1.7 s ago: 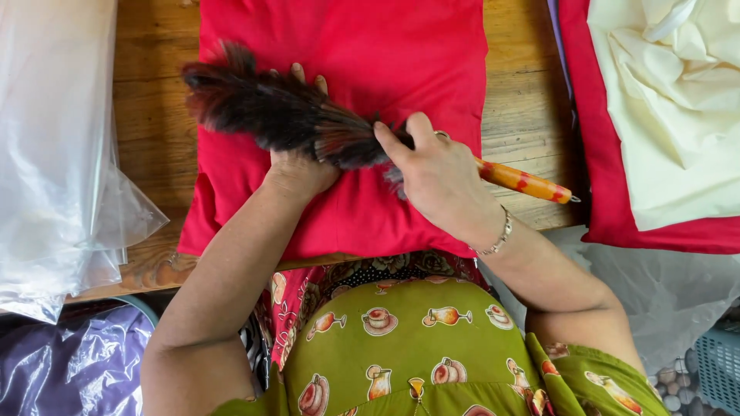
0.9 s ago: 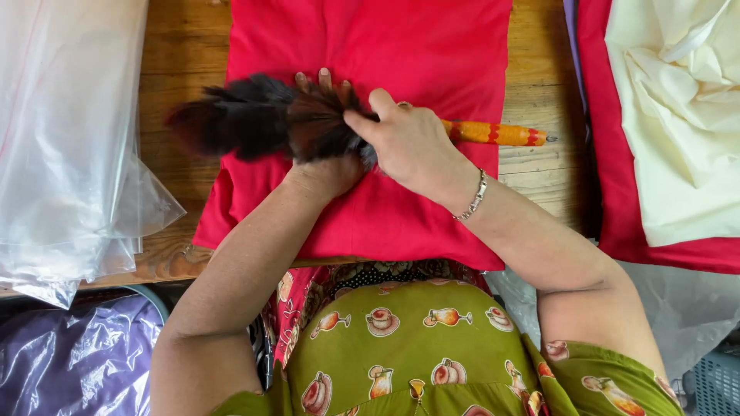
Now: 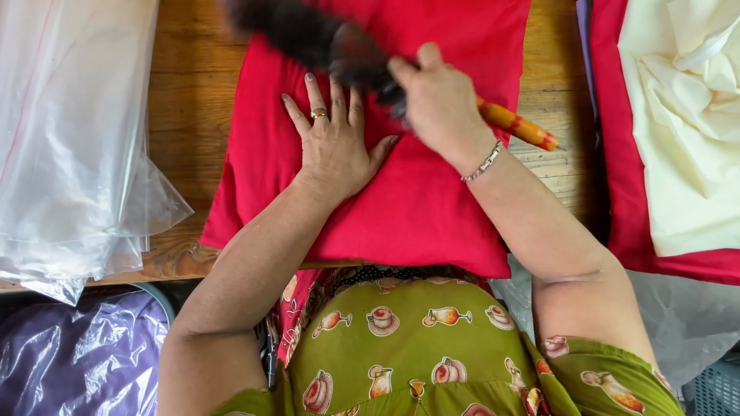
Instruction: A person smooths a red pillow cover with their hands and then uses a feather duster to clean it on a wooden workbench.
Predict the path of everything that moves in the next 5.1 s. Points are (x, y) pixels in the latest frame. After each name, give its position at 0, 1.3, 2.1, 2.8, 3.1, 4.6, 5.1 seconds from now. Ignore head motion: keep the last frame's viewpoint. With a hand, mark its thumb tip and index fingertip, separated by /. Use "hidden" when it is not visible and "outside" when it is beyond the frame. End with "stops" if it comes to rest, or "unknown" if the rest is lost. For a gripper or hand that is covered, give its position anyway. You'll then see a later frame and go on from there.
feather duster with orange handle: (379, 72) (447, 204) (527, 109) (466, 129) (551, 103) (535, 106) (535, 106)
left hand: (396, 136)/(354, 81) (345, 100)/(294, 62) (378, 115)/(331, 78) (360, 97)/(318, 72) (400, 141)/(382, 95) (410, 157)/(397, 138) (483, 169)/(438, 126)
right hand: (412, 87)/(394, 61) (470, 227)/(452, 195) (545, 131)/(544, 102) (500, 168)/(488, 135) (557, 126)/(559, 101) (546, 138)/(545, 111) (539, 129)/(543, 109)

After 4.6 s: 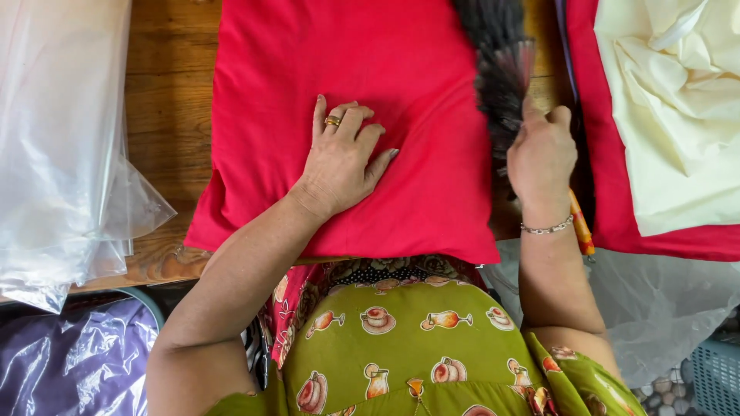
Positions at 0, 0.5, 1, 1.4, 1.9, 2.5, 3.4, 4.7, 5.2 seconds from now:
red pillow: (353, 118) (347, 116) (373, 110) (398, 109) (387, 116) (425, 126) (394, 125) (386, 115) (391, 119)
feather duster with orange handle: (515, 97) (515, 98) (525, 100) (544, 98) (541, 102) (541, 102) (541, 102) (538, 98) (413, 96)
left hand: (393, 151)/(380, 133) (465, 161)/(420, 120) (438, 110)/(428, 110) (456, 101)/(451, 113) (480, 94)/(437, 81) (437, 88)/(409, 52) (413, 131)/(343, 63) (398, 161)/(360, 105) (371, 112)/(335, 75)
right hand: (528, 129)/(526, 103) (520, 120)/(524, 100) (529, 124)/(533, 100) (529, 116)/(549, 83) (478, 127)/(472, 111) (429, 126)/(442, 80) (438, 105)/(428, 85) (539, 134)/(555, 83) (445, 150)/(427, 104)

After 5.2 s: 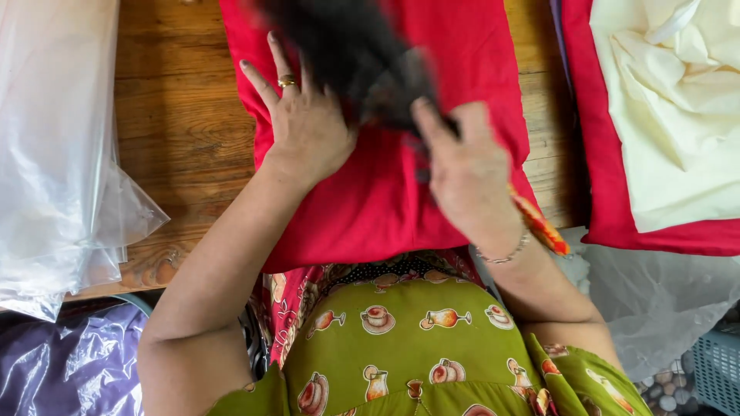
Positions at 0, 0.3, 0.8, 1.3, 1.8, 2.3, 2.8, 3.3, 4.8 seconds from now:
feather duster with orange handle: (407, 95) (497, 76) (427, 74) (478, 75) (494, 80) (512, 83) (499, 120) (462, 155) (416, 115)
left hand: (365, 111)/(328, 74) (367, 118)/(335, 62) (379, 126)/(358, 71) (359, 81)/(317, 43) (330, 64)/(287, 33) (323, 67)/(286, 19) (325, 66)/(285, 22) (321, 63)/(284, 20) (390, 154)/(357, 99)
right hand: (441, 149)/(421, 103) (523, 97)/(511, 68) (453, 81)/(438, 58) (497, 96)/(492, 66) (511, 98)/(509, 71) (534, 109)/(531, 79) (524, 145)/(515, 110) (496, 176)/(481, 144) (444, 132)/(433, 99)

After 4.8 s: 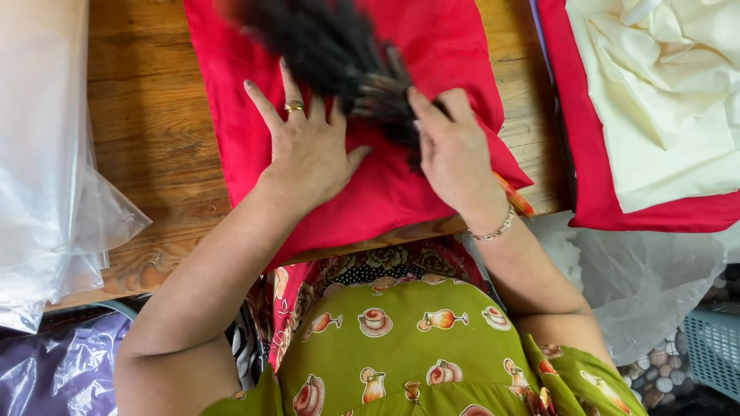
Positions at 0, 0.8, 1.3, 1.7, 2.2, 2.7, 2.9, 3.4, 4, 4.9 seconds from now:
red pillow: (353, 104) (355, 110) (355, 110) (355, 110) (355, 110) (355, 110) (355, 110) (355, 110) (338, 104) (348, 131)
feather duster with orange handle: (395, 106) (440, 118) (452, 116) (378, 141) (460, 97) (456, 94) (465, 91) (375, 133) (391, 127) (432, 134)
left hand: (373, 148)/(336, 93) (388, 173)/(325, 80) (351, 130)/(326, 78) (338, 113)/(313, 121) (346, 113)/(287, 50) (360, 124)/(318, 65) (341, 115)/(291, 50) (337, 118)/(285, 45) (353, 109)/(298, 54) (362, 124)/(337, 63)
right hand: (425, 122)/(411, 90) (443, 165)/(451, 167) (486, 172)/(479, 129) (431, 202)/(410, 167) (471, 152)/(477, 110) (479, 134)/(474, 102) (471, 139)/(478, 101) (403, 191)/(390, 149) (423, 187)/(415, 145) (458, 190)/(457, 151)

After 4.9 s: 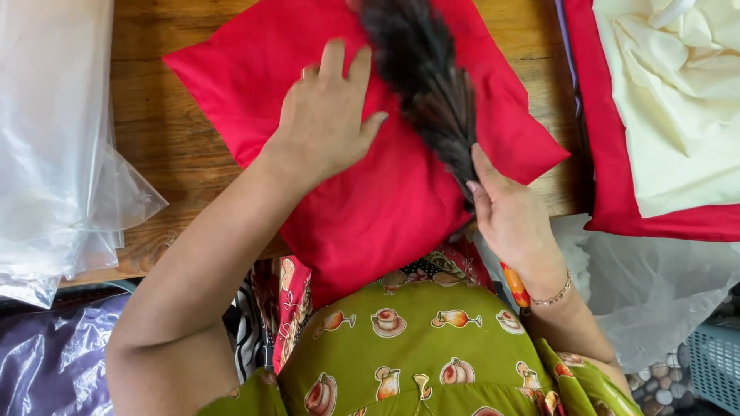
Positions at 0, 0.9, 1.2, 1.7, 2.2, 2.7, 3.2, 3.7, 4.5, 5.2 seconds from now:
red pillow: (368, 121) (377, 142) (353, 122) (405, 118) (402, 118) (403, 116) (403, 116) (403, 116) (399, 115) (373, 137)
feather duster with orange handle: (451, 129) (479, 120) (410, 130) (384, 126) (528, 81) (458, 88) (471, 89) (516, 78) (502, 112) (411, 146)
left hand: (382, 116)/(361, 53) (384, 110)/(358, 53) (334, 70)/(285, 25) (376, 135)/(372, 68) (385, 89)/(337, 46) (370, 91)/(339, 33) (375, 97)/(345, 40) (374, 98)/(343, 40) (347, 133)/(350, 46) (355, 119)/(345, 63)
right hand: (474, 187)/(476, 147) (499, 173)/(502, 135) (445, 199)/(440, 148) (428, 182)/(411, 137) (521, 138)/(538, 96) (468, 139)/(471, 96) (478, 150)/(483, 101) (509, 137)/(524, 95) (513, 169)/(517, 135) (460, 202)/(441, 157)

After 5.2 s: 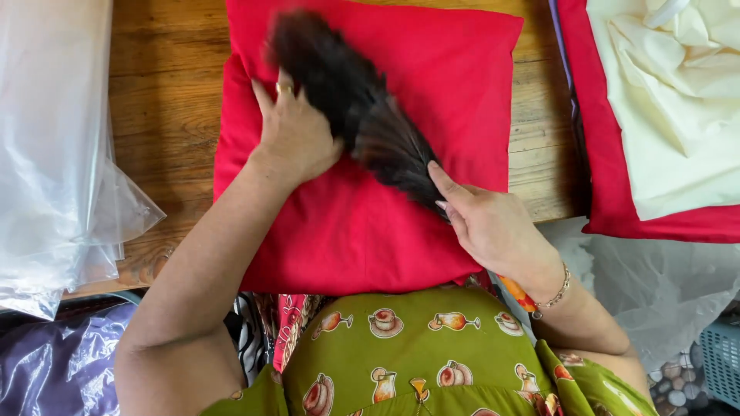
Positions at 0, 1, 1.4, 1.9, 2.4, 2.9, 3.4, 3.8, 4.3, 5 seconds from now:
red pillow: (364, 148) (365, 130) stops
feather duster with orange handle: (402, 156) (405, 145) (453, 116) (419, 139) (518, 72) (544, 87) stops
left hand: (347, 130)/(336, 74) (360, 118)/(318, 62) (361, 94)/(312, 45) (338, 79)/(287, 37) (362, 98)/(317, 51) (367, 105)/(324, 48) (371, 112)/(337, 54) (367, 109)/(329, 50) (371, 113)/(335, 54) (426, 170)/(420, 122)
right hand: (455, 209)/(434, 166) (442, 194)/(427, 153) (468, 178)/(472, 132) (446, 200)/(441, 153) (519, 118)/(529, 86) (451, 173)/(464, 129) (406, 176)/(407, 123) (434, 192)/(456, 163) (437, 204)/(458, 167) (484, 203)/(474, 174)

